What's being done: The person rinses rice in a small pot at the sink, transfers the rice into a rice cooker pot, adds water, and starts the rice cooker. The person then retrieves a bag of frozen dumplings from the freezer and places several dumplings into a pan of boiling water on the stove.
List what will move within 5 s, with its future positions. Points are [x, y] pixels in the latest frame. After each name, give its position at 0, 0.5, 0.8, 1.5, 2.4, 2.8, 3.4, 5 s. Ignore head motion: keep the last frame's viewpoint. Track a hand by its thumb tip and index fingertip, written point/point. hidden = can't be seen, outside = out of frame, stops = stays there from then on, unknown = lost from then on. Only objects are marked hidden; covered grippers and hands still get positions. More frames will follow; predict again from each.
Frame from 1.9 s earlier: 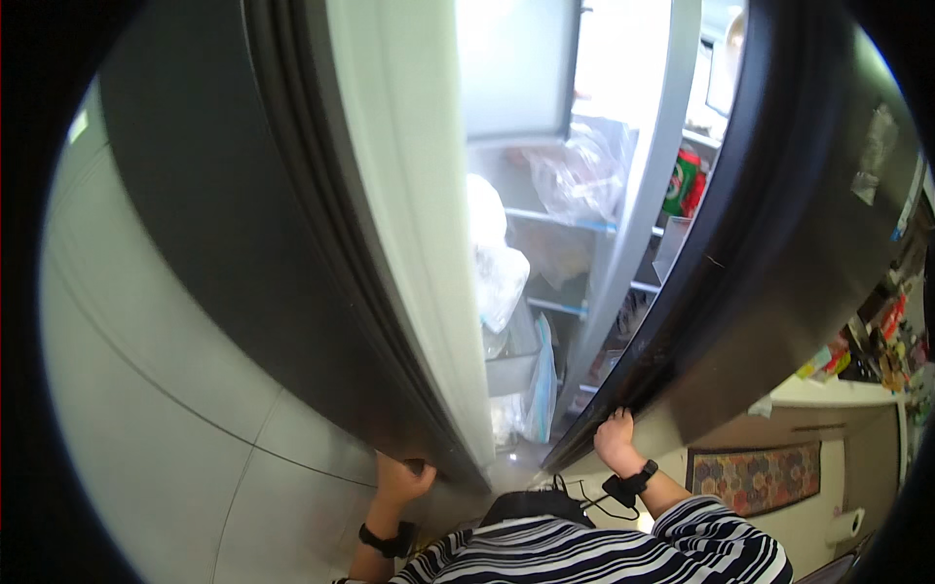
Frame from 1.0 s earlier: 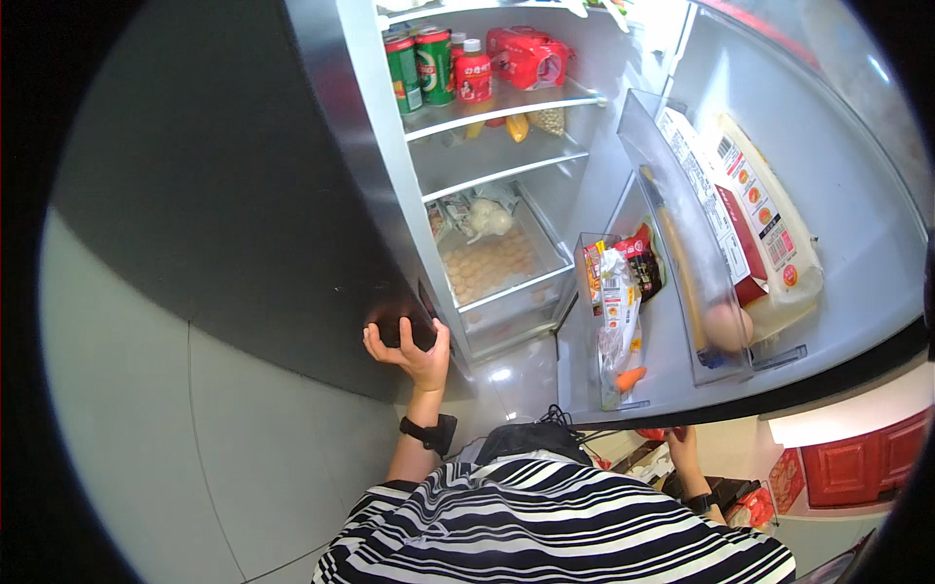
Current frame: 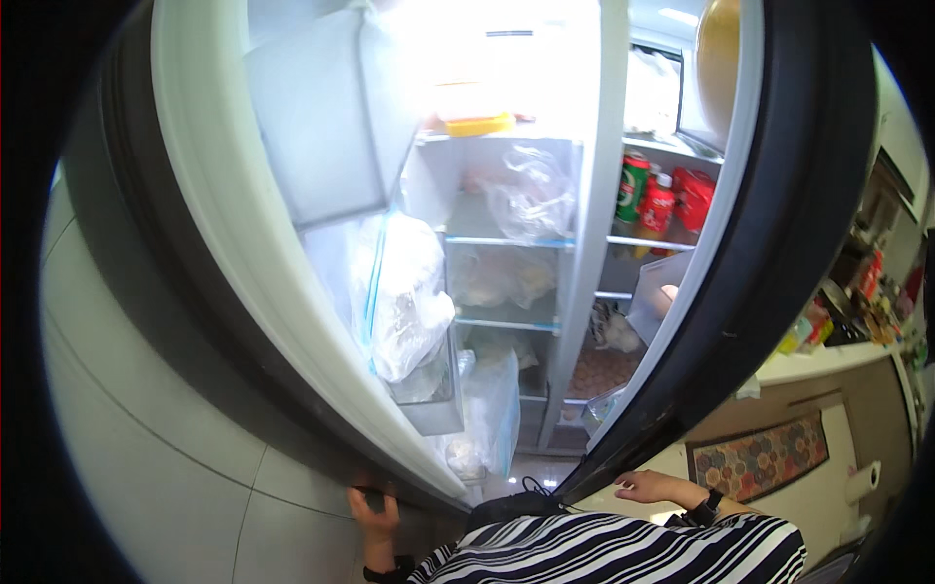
dark refrigerator door with display: [760, 263] [703, 202] [695, 213] [706, 210] stops
thin plastic bag of meat: [529, 193] [529, 193] [529, 193] [529, 193] [489, 220] [504, 208] [508, 250] [653, 404]
blue-zip bag of frozen dumplings: [402, 299] [402, 299] [402, 299] [402, 299] [402, 299] [402, 299] [402, 299] [294, 281]
left hand: [386, 492]/[361, 476] [329, 484]/[300, 460] [339, 498]/[305, 477] [519, 359]/[508, 334] [433, 215]/[436, 212] [519, 243]/[506, 210] [540, 303]/[546, 294] [306, 284]/[279, 292]
right hand: [614, 495]/[616, 482] [621, 387]/[636, 370] [615, 380]/[630, 368] [637, 376]/[635, 366] [591, 375]/[580, 364] [574, 356]/[560, 337] [563, 263]/[532, 260] [651, 439]/[637, 441]

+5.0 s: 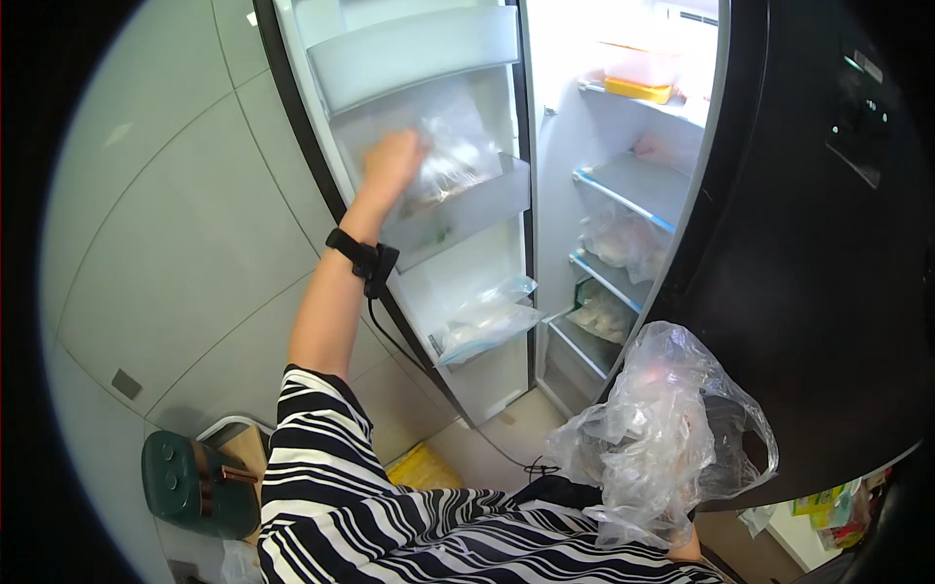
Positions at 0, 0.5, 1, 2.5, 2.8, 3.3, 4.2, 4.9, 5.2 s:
dark freezer door: [431, 204] [421, 169] [461, 217] [426, 193] [426, 193] [426, 193] [431, 195] [531, 212] [764, 329]
thin plastic bag of meat: [665, 431] [664, 466] [676, 562] [759, 508] [772, 501] stops
blue-zip bag of frozen dumplings: [438, 153] [451, 183] [451, 183] [455, 175] [445, 149] [569, 290] [599, 406] [692, 520] [742, 574]
left hand: [433, 153]/[416, 153] [363, 199]/[354, 183] [366, 197]/[336, 180] [453, 179]/[422, 162] [431, 153]/[423, 150] [546, 262]/[564, 270] [355, 254]/[354, 245] [516, 368]/[493, 336] [747, 556]/[756, 540]
right hand: [640, 462]/[633, 457] [643, 502]/[644, 499] [608, 560]/[615, 559] [800, 479]/[793, 478] [840, 499]/[844, 495] [657, 451]/[701, 353] [614, 434]/[585, 416] [713, 523]/[699, 510] [767, 577]/[765, 558]

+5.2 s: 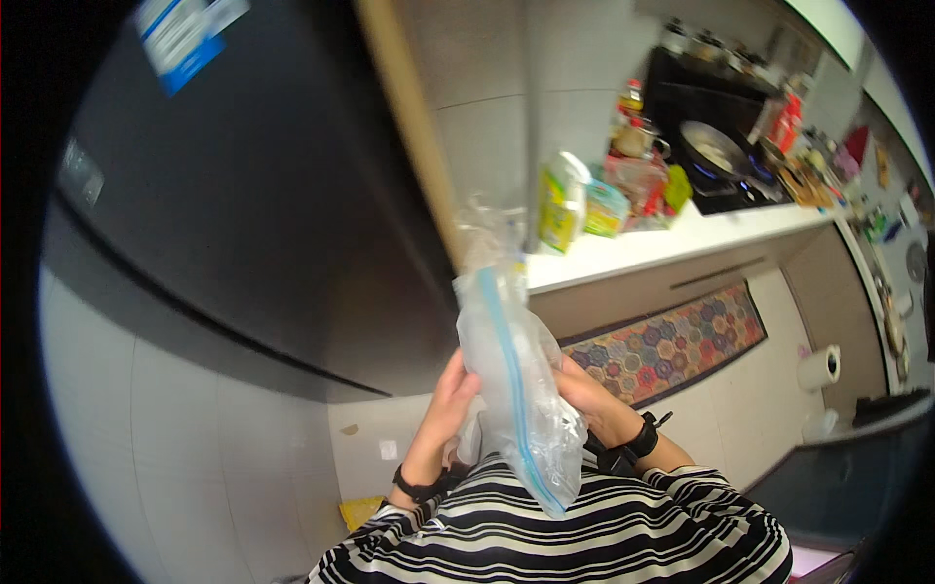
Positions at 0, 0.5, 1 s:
blue-zip bag of frozen dumplings: [514, 383] [686, 326] [787, 290]
left hand: [475, 376]/[473, 351] [693, 322]/[693, 317] [783, 293]/[784, 302]
right hand: [529, 368]/[514, 350] [721, 321]/[709, 313] [813, 292]/[804, 290]

